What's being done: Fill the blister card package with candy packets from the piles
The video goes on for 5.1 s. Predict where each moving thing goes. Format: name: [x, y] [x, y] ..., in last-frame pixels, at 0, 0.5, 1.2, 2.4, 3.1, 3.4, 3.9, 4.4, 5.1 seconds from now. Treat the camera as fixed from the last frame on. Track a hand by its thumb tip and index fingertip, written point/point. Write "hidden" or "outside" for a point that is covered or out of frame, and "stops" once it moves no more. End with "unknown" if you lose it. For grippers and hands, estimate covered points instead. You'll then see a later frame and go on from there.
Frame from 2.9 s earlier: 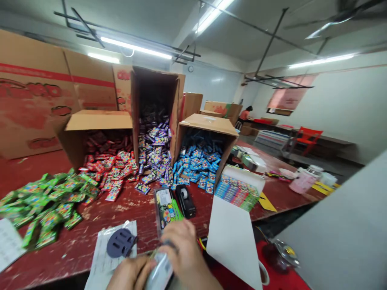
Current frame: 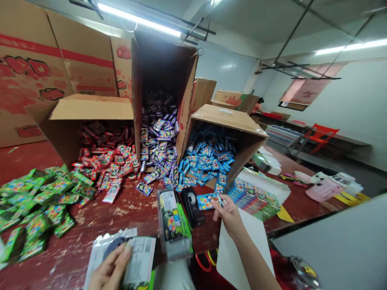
green and black blister card package: hidden outside outside outside [123, 284] outside outside outside outside
blue candy packet: [209, 201] [158, 252] [168, 236] hidden hidden hidden hidden hidden hidden
purple candy packet: [145, 188] [145, 188] [145, 188] [145, 188] [140, 195] [128, 245] hidden hidden hidden
red candy packet: [112, 193] [112, 193] [112, 193] [112, 193] [112, 193] [112, 193] [112, 193] [113, 224] hidden
right hand: [213, 198]/[214, 196] [155, 243]/[152, 234] [164, 216]/[165, 214] [136, 219]/[141, 219] [140, 195]/[142, 188] [131, 244]/[130, 233] [108, 199]/[113, 200] [107, 227]/[112, 225] [37, 270]/[50, 266]

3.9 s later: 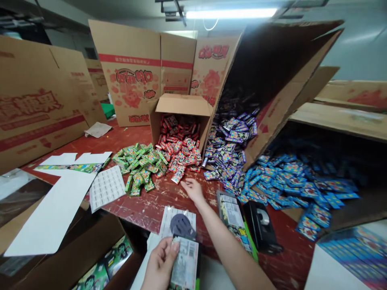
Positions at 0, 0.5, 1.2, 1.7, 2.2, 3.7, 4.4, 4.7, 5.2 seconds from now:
green and black blister card package: [184, 267] [176, 253] [150, 250] [156, 240] [156, 238] outside outside outside outside
red candy packet: [178, 176] [183, 201] hidden hidden hidden hidden hidden hidden hidden
green candy packet: hidden hidden hidden [144, 176] [155, 180] hidden hidden hidden hidden
left hand: [179, 245]/[180, 253] [168, 233]/[171, 239] [141, 237]/[144, 228] [161, 249]/[155, 231] [154, 229]/[146, 221] [188, 285]/[181, 262] [184, 277]/[177, 257] [182, 274]/[175, 248] [170, 259]/[168, 250]
right hand: [180, 180]/[182, 182] [183, 202]/[185, 203] [143, 206]/[146, 208] [147, 185]/[139, 181] [158, 177]/[156, 174] [199, 279]/[198, 265] [194, 274]/[202, 263] [192, 272]/[198, 257] [185, 259]/[183, 251]

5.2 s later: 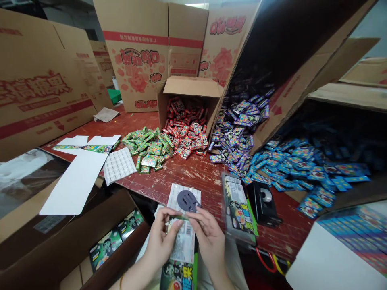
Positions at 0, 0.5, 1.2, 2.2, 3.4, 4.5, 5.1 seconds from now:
green and black blister card package: [180, 255] [183, 251] [187, 245] [185, 231] [199, 244] [209, 250] [206, 278]
left hand: [180, 218]/[177, 211] [186, 210]/[186, 219] [191, 209]/[189, 216] [193, 199]/[190, 201] [200, 199]/[198, 205] [213, 246]/[193, 211] [211, 241]/[206, 239]
right hand: [192, 220]/[191, 214] [195, 215]/[193, 218] [199, 213]/[197, 213] [194, 185]/[195, 175] [205, 205]/[204, 194] [231, 236]/[251, 224] [224, 244]/[241, 222]

